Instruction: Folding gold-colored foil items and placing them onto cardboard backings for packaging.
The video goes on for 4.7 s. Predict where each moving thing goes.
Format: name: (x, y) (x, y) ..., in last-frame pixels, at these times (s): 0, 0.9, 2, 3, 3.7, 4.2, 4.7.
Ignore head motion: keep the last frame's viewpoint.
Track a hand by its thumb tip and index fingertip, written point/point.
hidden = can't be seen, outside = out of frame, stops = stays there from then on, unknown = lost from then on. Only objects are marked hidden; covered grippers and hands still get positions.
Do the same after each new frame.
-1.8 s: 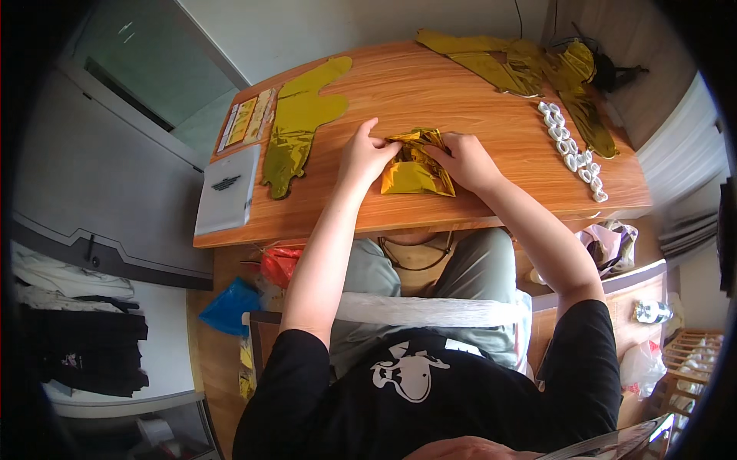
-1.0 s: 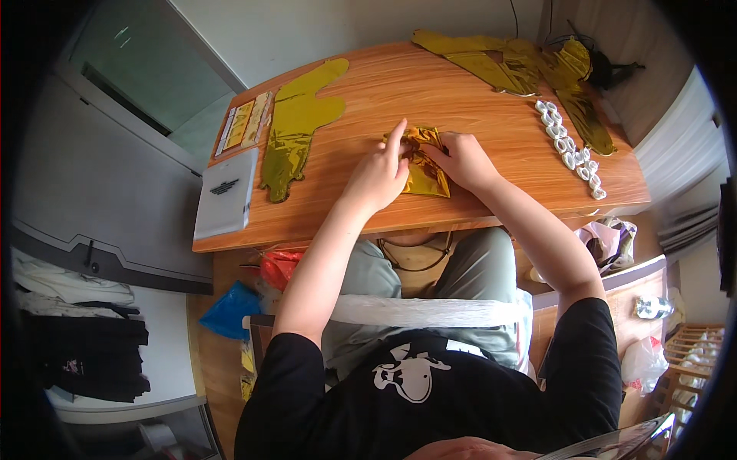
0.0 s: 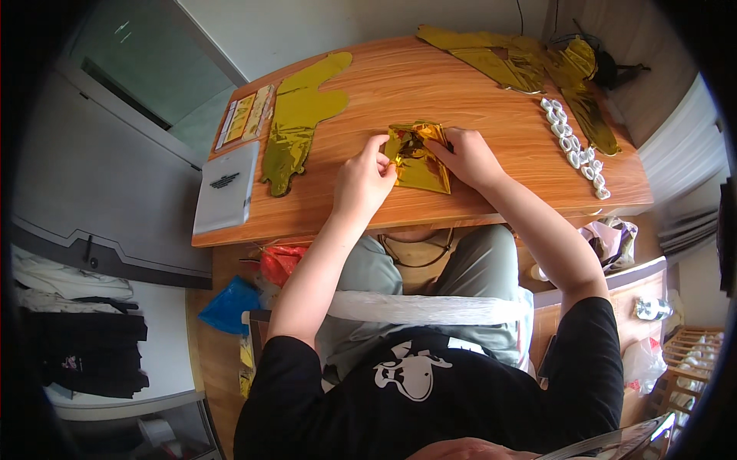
left hand: (394, 166)/(387, 140) (400, 197)/(403, 168) (416, 238)/(407, 196) (423, 247)/(404, 197) (418, 205)/(400, 170) (413, 172)/(422, 135) (413, 171)/(429, 146)
right hand: (431, 146)/(445, 147) (428, 153)/(443, 149) (409, 171)/(386, 165) (413, 174)/(394, 169) (418, 172)/(408, 164) (422, 174)/(418, 167) (451, 181)/(456, 171)

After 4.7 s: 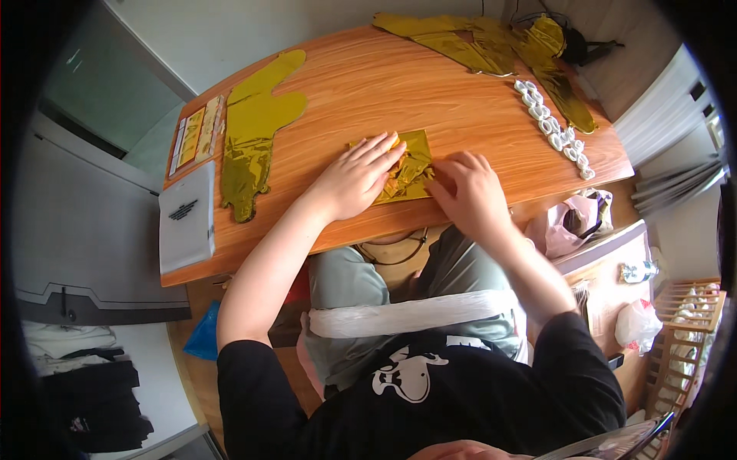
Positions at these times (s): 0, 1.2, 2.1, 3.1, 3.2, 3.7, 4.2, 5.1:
folded gold foil balloon: (400, 168) (400, 176) (386, 181) (415, 205) (411, 206) (418, 206) (494, 190) (579, 254)
cardboard backing card: (189, 139) (189, 139) (189, 139) (189, 139) (183, 137) (194, 133) (353, 115) (401, 170)
left hand: (386, 173)/(400, 143) (386, 184)/(414, 169) (361, 175)/(361, 147) (226, 129)/(210, 124) (222, 131)/(207, 125) (191, 119)/(189, 113) (284, 127)/(287, 113) (576, 182)/(578, 168)
right hand: (431, 180)/(435, 168) (416, 230)/(414, 189) (400, 234)/(387, 198) (460, 232)/(436, 220) (461, 231)/(436, 220) (458, 223)/(439, 213) (518, 206)/(512, 190) (590, 273)/(589, 258)

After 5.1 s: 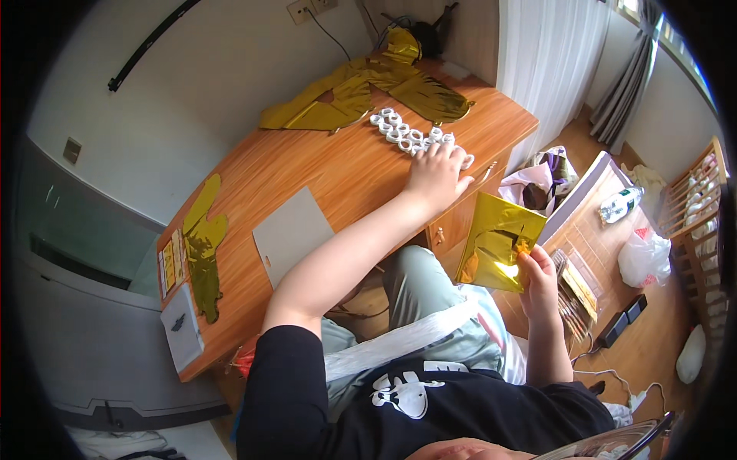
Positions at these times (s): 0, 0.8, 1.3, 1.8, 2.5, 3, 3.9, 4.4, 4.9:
folded gold foil balloon: (500, 243) (321, 218) (298, 236) (301, 247) (304, 249) (301, 252) (299, 249) (301, 248) (309, 253)
small white ribbon coil: (465, 161) (292, 236) hidden hidden hidden hidden hidden hidden hidden
left hand: (468, 174)/(463, 160) (256, 234)/(245, 217) (296, 260)/(282, 225) (307, 265)/(296, 228) (307, 283)/(308, 246) (309, 284)/(301, 244) (292, 290)/(287, 256) (287, 258)/(291, 239) (310, 237)/(299, 202)
right hand: (522, 254)/(515, 241) (347, 209)/(343, 204) (314, 230)/(313, 201) (304, 251)/(292, 214) (330, 279)/(297, 215) (295, 275)/(287, 222) (294, 271)/(288, 222) (296, 275)/(288, 220) (286, 248)/(292, 202)

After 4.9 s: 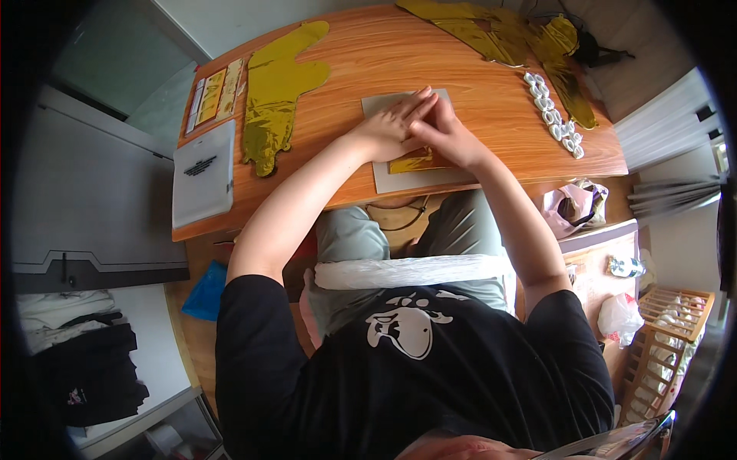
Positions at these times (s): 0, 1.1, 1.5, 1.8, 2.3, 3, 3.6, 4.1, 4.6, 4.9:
left hand: (426, 135)/(435, 98) (433, 159)/(441, 113) unknown
right hand: (408, 134)/(423, 93) (389, 213)/(400, 174) (386, 210)/(400, 174) (384, 209)/(399, 173) (393, 209)/(404, 173) (439, 192)/(442, 170) (392, 128)/(411, 89) (385, 138)/(406, 93) (389, 141)/(404, 94) (401, 122)/(411, 88)

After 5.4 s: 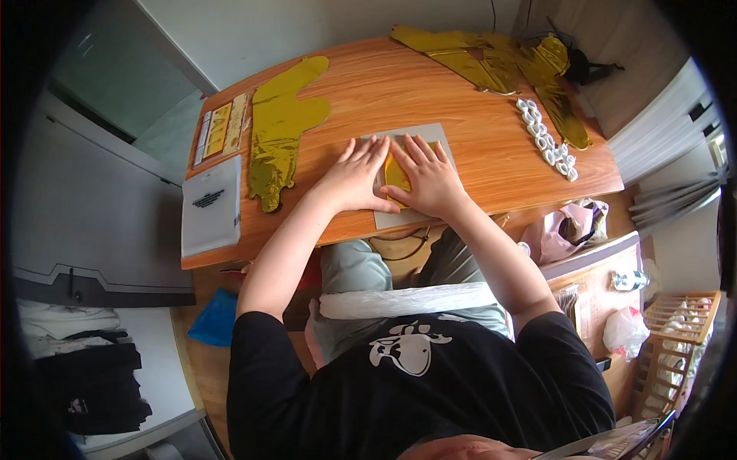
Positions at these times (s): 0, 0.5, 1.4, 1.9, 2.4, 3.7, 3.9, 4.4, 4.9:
folded gold foil balloon: (401, 175) (410, 173) (410, 171) (407, 176) (406, 174) (445, 175) (458, 173) (451, 156) (447, 150)
cardboard backing card: (409, 175) (409, 175) (409, 175) (409, 175) (409, 175) (409, 175) (461, 174) (455, 158) (451, 152)
clear plastic bag with printed text: (211, 204) (211, 204) (211, 204) (211, 204) (211, 204) (330, 174) (338, 171) (353, 184) (360, 180)
left hand: (393, 210)/(384, 137) (425, 403)/(503, 386) (418, 454)/(530, 442) outside (225, 370)/(237, 372) (353, 202)/(329, 184) (388, 198)/(378, 171) (403, 191)/(393, 159) (409, 173)/(396, 146)
right hand: (386, 189)/(397, 138) (394, 186)/(399, 143) (395, 183)/(400, 142) (394, 186)/(399, 144) (394, 184)/(397, 142) (427, 186)/(437, 145) (443, 178)/(457, 140) (431, 157)/(454, 125) (427, 149)/(452, 119)

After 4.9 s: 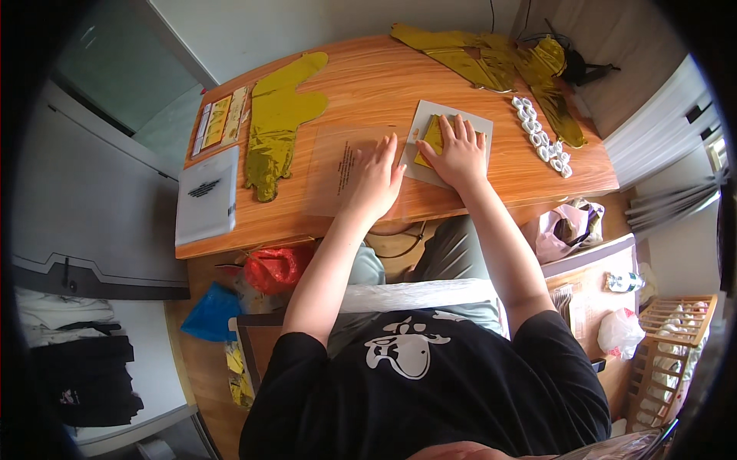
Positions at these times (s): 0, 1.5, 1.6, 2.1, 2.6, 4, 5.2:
folded gold foil balloon: (442, 145) (428, 164) (425, 166) (416, 158) (412, 161) (394, 168) (389, 176)
cardboard backing card: (446, 146) (430, 165) (427, 166) (419, 162) (411, 165) (397, 166) (381, 175)
clear plastic bag with printed text: (355, 171) (360, 166) (359, 167) (360, 166) (365, 172) (364, 171) (370, 177)
left hand: (404, 165)/(391, 139) (398, 156)/(387, 137) (398, 156)/(388, 137) (402, 178)/(388, 150) (392, 185)/(376, 147) (394, 192)/(370, 151) (388, 194)/(379, 150)
right hand: (422, 143)/(448, 115) (417, 163)/(420, 134) (413, 165)/(415, 135) (406, 156)/(410, 127) (410, 154)/(414, 122) (414, 155)/(414, 131) (419, 189)/(419, 170)

